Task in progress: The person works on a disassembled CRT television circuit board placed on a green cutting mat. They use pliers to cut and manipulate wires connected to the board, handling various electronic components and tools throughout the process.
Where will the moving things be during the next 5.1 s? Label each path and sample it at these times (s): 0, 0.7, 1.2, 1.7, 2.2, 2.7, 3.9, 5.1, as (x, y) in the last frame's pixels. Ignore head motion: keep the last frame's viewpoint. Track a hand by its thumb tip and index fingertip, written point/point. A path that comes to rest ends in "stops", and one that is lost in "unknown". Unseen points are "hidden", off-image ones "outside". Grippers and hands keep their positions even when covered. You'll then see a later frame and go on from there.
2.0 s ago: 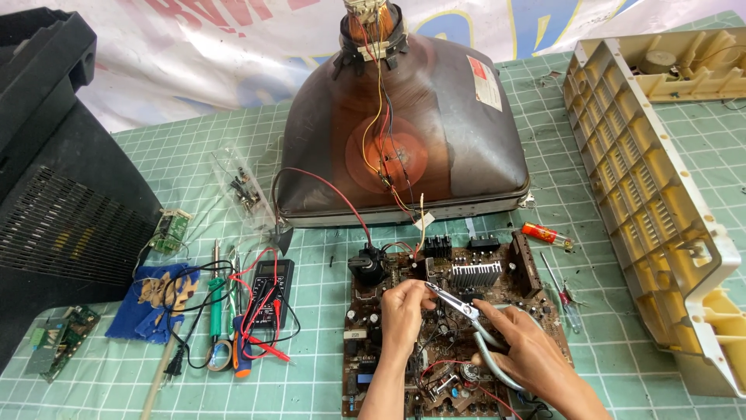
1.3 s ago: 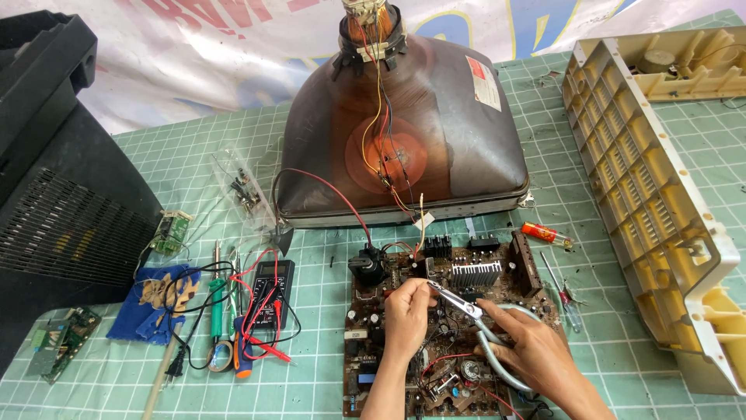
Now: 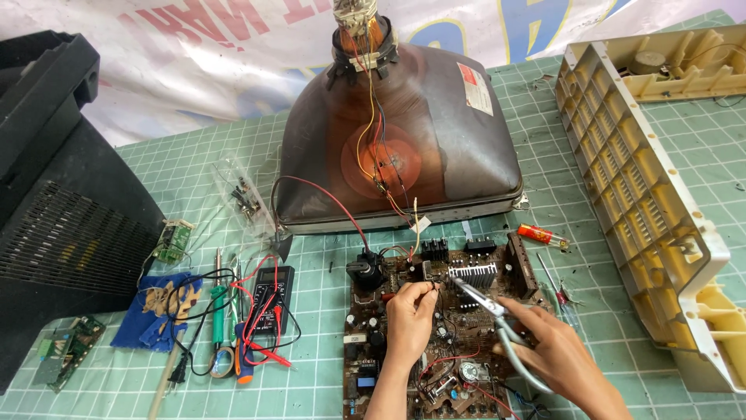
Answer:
grey-handled metal scissors: (506, 325) (577, 307) (571, 301) stops
right hand: (496, 350)/(499, 299) (570, 322)/(593, 295) (561, 317)/(582, 288) (446, 300)/(446, 284) (447, 292)/(446, 287) (452, 304)/(457, 302) (461, 311)/(469, 313) (455, 297)/(449, 292)

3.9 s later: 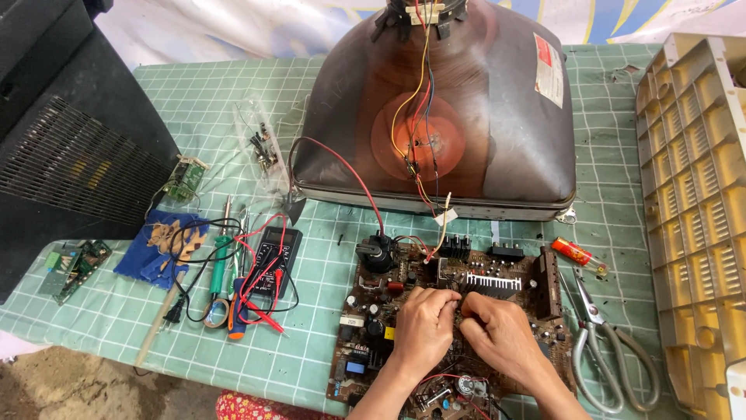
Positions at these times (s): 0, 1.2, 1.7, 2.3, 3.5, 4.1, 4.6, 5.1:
left hand: (450, 304)/(458, 297) (454, 296)/(457, 289) (453, 296)/(453, 297) (453, 300)/(454, 297) (446, 312)/(455, 305) (457, 302)/(459, 296) (456, 300)/(461, 284) (455, 303)/(460, 278)
right hand: (474, 321)/(481, 326) (470, 305)/(464, 298) (466, 303)/(464, 284) (465, 301)/(465, 291) (474, 311)/(479, 319) (472, 308)/(471, 301) (461, 306)/(462, 295) (462, 304)/(459, 294)

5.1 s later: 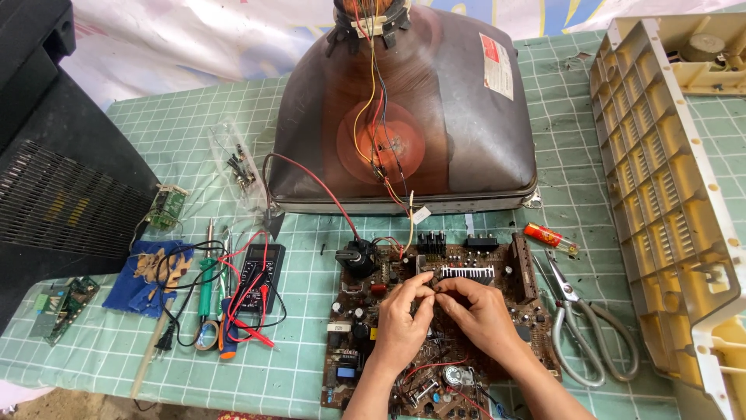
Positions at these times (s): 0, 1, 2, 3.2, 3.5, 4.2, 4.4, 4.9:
left hand: (430, 298)/(432, 274) (426, 296)/(430, 296) (433, 294)/(435, 292) stops

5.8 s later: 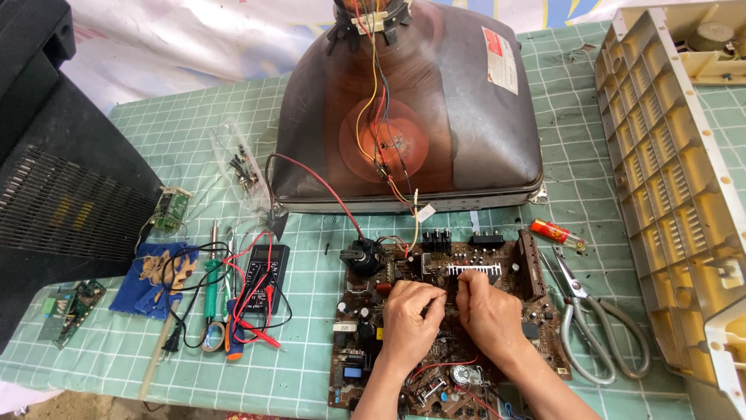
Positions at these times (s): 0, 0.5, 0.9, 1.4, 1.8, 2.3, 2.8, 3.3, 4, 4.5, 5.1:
left hand: (441, 295)/(445, 294) (435, 292)/(437, 293) (436, 293)/(439, 289) (430, 290)/(432, 288) (424, 288)/(428, 287) (424, 287)/(426, 286) (428, 288)/(430, 293) (433, 293)/(433, 299) (427, 286)/(428, 289) (432, 289)/(433, 283) (439, 292)/(438, 288)
right hand: (463, 284)/(468, 280) (447, 292)/(450, 283) (445, 294)/(445, 281) (452, 301)/(452, 303) (456, 311)/(453, 312) (444, 310)/(447, 317) (442, 298)/(439, 279) (450, 297)/(447, 290) (461, 297)/(447, 295) (445, 295)/(443, 286) (445, 294)/(443, 289)

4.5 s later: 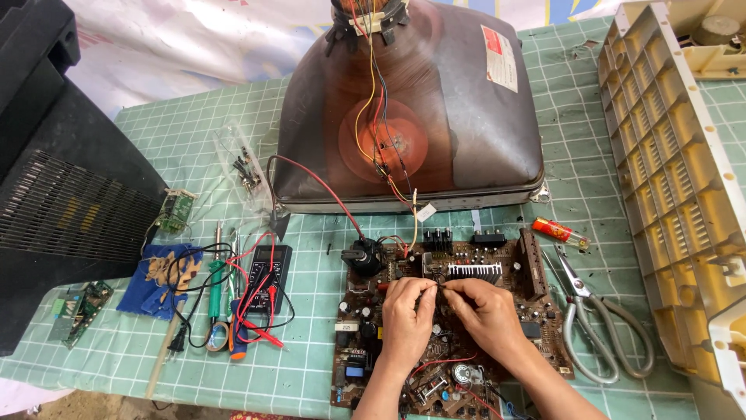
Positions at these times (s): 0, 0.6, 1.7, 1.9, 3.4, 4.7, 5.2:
left hand: (434, 289)/(434, 284) (441, 293)/(440, 289) (439, 294)/(441, 292) (442, 297)/(444, 293) (444, 297)/(445, 295) (432, 288)/(434, 284) (431, 287)/(433, 282)
right hand: (447, 295)/(445, 286) (447, 295)/(445, 290) (446, 296)/(448, 292) (450, 292)/(450, 293) (453, 296)/(456, 292) (462, 292)/(443, 283) (469, 291)/(456, 300)

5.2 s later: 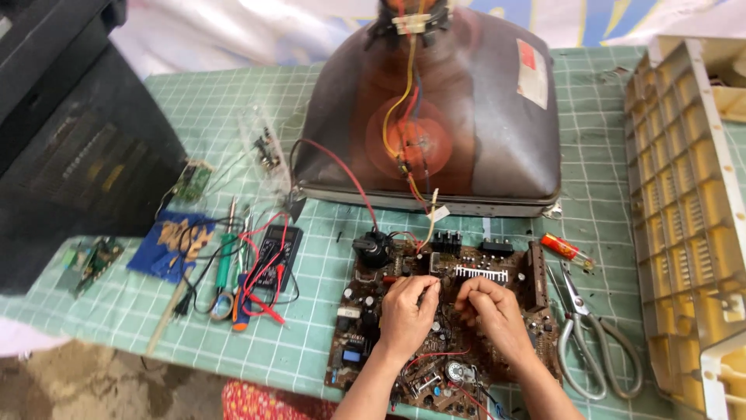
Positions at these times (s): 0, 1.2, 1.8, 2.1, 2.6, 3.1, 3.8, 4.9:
thin black wire: (442, 287) (439, 299) (442, 296) (442, 294) (436, 285) (437, 305) (432, 297) (440, 299)
red and black wire: (477, 405) (477, 405) outside outside (488, 416) (495, 357) (479, 383) (481, 389)
left hand: (436, 286)/(438, 282) (433, 286)/(435, 280) (434, 285)/(436, 279) (436, 284)/(436, 279) (422, 283)/(424, 272) (434, 306)/(430, 303) (433, 302)/(430, 298) (433, 305)/(439, 294)
right hand: (472, 296)/(458, 302) outside outside outside outside (496, 400)/outside (436, 303)/(434, 300) (445, 308)/(439, 313)

